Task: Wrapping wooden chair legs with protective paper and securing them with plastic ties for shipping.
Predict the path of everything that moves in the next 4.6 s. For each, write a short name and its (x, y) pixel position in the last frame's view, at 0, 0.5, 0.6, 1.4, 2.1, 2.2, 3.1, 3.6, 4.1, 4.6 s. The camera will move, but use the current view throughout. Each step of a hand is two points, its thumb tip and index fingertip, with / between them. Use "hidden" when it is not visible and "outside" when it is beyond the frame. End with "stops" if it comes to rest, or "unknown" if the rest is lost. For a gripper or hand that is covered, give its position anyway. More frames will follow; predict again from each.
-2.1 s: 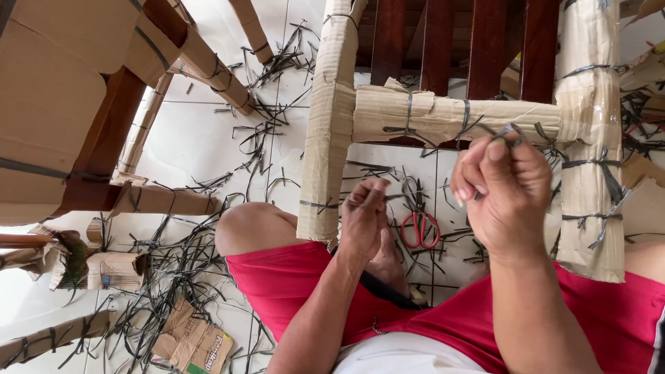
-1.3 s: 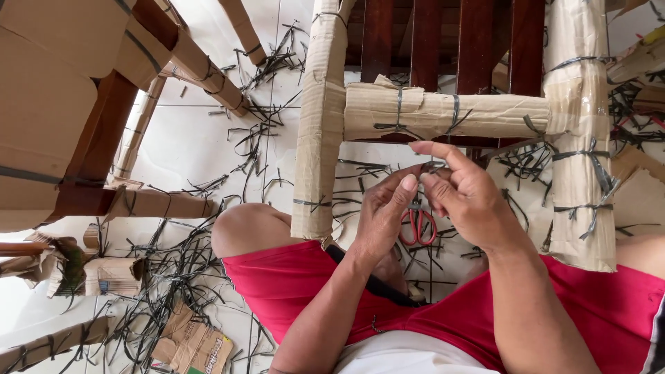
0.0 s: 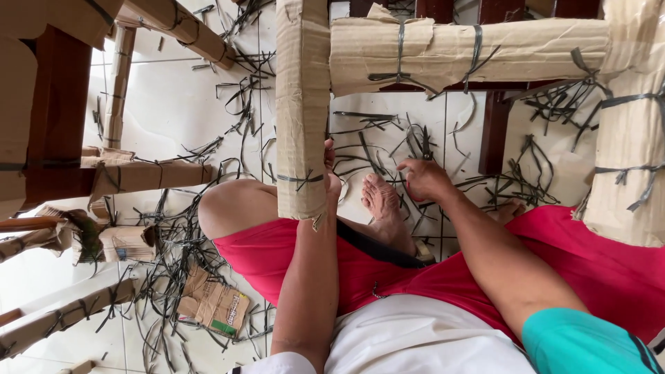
dark plastic tie strip: (367, 152) (367, 152) (367, 152) (370, 145) (367, 146) (370, 146) (393, 143) (386, 155) (385, 8) (366, 19)
left hand: (314, 140)/(323, 136) (296, 165)/(302, 156) (296, 168)/(301, 158) (367, 144)/(373, 154) (373, 146)/(384, 156) (386, 155)/(394, 162) (388, 146)/(393, 129) (346, 123)/(372, 113) (348, 118)/(367, 111) (371, 86)/(347, 52)
right hand: (417, 176)/(398, 170) (404, 167)/(400, 160) (389, 170)/(386, 166) (372, 144)/(372, 152) (383, 131)/(370, 135) (376, 136)/(368, 137) (406, 140)/(403, 163) (413, 160)/(412, 176) (443, 32)/(428, 52) (398, 16)/(395, 49)

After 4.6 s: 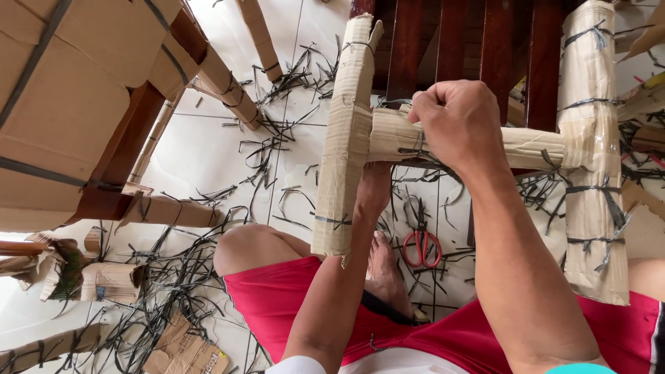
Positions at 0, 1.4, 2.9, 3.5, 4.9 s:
dark plastic tie strip: (400, 103) (375, 164) (390, 143) (379, 133) (392, 120)
left hand: (388, 147)/(371, 120) (379, 181)/(393, 168) (378, 171)/(381, 165) (381, 156)/(392, 156) (382, 158)/(391, 164)
right hand: (420, 104)/(417, 124) (397, 157)/(386, 118) (407, 174)/(397, 204) (393, 190)/(391, 218) (414, 114)/(405, 150)

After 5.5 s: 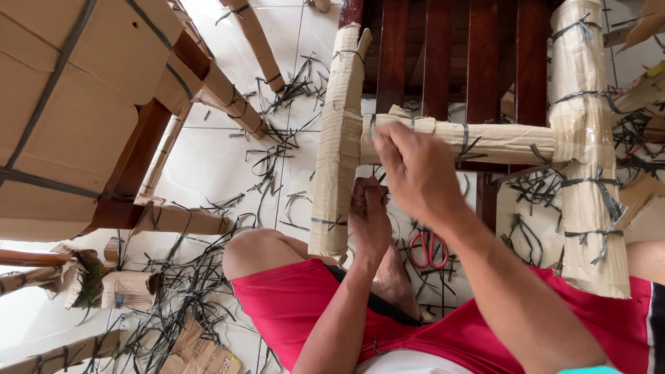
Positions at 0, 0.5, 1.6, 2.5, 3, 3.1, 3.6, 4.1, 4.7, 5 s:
dark plastic tie strip: (372, 133) (375, 162) (385, 194) (380, 161) (386, 168) (384, 171) (380, 167) (372, 175) (368, 171) (379, 148)
left hand: (373, 178)/(384, 198) (376, 204)/(382, 228) (386, 128)/(384, 122) (376, 163)/(379, 163) (379, 157)/(377, 161) (386, 165)/(390, 170) (384, 144)/(380, 162) (380, 151)/(363, 172) (373, 156)/(368, 169) (380, 155)/(375, 164)
right hand: (381, 130)/(373, 145) (376, 185)/(375, 193) (386, 180)/(402, 202) (379, 172)/(383, 208) (387, 195)/(376, 204) (384, 200)/(375, 211) (394, 196)/(374, 194) (370, 238)/(361, 229) (352, 270)/(344, 277) (412, 170)/(395, 157)

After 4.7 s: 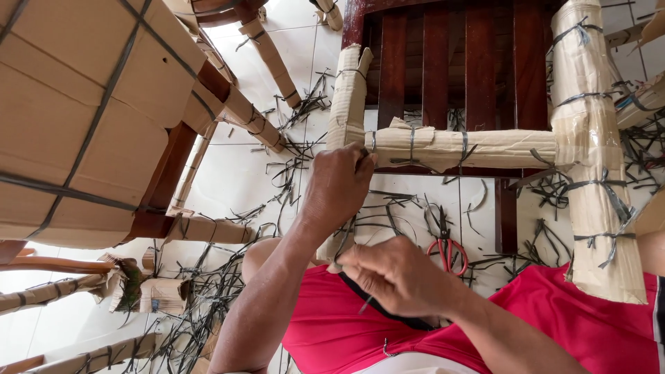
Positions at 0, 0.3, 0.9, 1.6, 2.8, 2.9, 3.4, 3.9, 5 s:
dark plastic tie strip: (366, 171) (376, 150) (377, 157) (378, 149) (371, 143) (371, 143) (374, 148) (380, 154) (378, 149)
left hand: (371, 157)/(368, 170) (377, 156)/(374, 165) (374, 153)/(377, 163) (376, 152)/(381, 158) (369, 168)/(371, 167) (374, 163)/(371, 166) (377, 162)/(371, 161) (362, 175)/(368, 173) (371, 164)/(380, 168)
right hand: (352, 265)/(345, 272) (408, 169)/(392, 158) (402, 152)/(384, 132) (387, 143)/(396, 146) (378, 149)/(368, 145) (379, 143)/(372, 142) (366, 154)/(372, 151) (380, 125)/(387, 139) (371, 104)/(385, 116)

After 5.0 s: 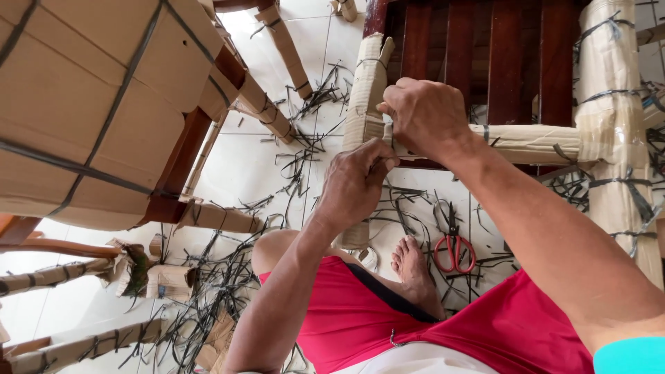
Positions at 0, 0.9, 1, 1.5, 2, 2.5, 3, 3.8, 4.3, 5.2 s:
dark plastic tie strip: (393, 145) (383, 150) (386, 150) (389, 151) (387, 153) (389, 151) (392, 145) (392, 145) (391, 156) (391, 192)
left hand: (387, 160)/(395, 164) (361, 152)/(368, 150) (364, 155)/(371, 151) (380, 154)/(387, 155) (384, 147)/(386, 154) (386, 146)/(388, 153) (382, 146)/(387, 145) (384, 149)/(380, 128) (376, 185)/(386, 165) (412, 260)/(423, 267)
right hand: (386, 101)/(399, 114) (403, 126)/(400, 146) (402, 128)/(399, 145) (397, 146)/(395, 150) (387, 156)/(390, 159) (392, 155)/(395, 148) (395, 150)/(400, 152) (396, 143)/(399, 145) (397, 118)/(403, 126) (453, 240)/(457, 238)

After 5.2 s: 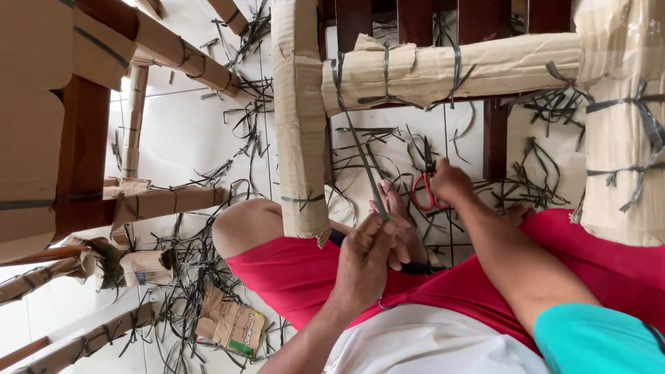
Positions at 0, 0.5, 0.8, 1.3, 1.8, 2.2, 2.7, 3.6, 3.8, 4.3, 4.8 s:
red-handled scissors: (428, 181) (433, 166) (430, 175) (414, 183) (370, 142) (367, 137) (420, 197) (487, 219) stops
dark plastic tie strip: (359, 145) (351, 111) (343, 120) (367, 143) (366, 120) (430, 194) (437, 169) (471, 136) (514, 97) (548, 73) (588, 86)
left hand: (392, 225)/(407, 231) (377, 168)/(393, 141) (361, 183)/(381, 152) (388, 190)/(412, 163) (399, 178)/(427, 156) (430, 203)/(453, 174) (436, 201)/(444, 209) (480, 164)/(491, 157) (530, 125)/(543, 112) (493, 106)/(512, 117) (470, 112)/(490, 117)
right hand: (440, 175)/(444, 172) (434, 187)/(445, 167) (432, 185)/(435, 172) (411, 199)/(421, 164) (365, 163)/(395, 124) (343, 157)/(379, 127) (448, 254)/(418, 241) (455, 187)/(441, 164) (499, 180)/(478, 180) (570, 100)/(527, 109) (605, 108)/(561, 112)

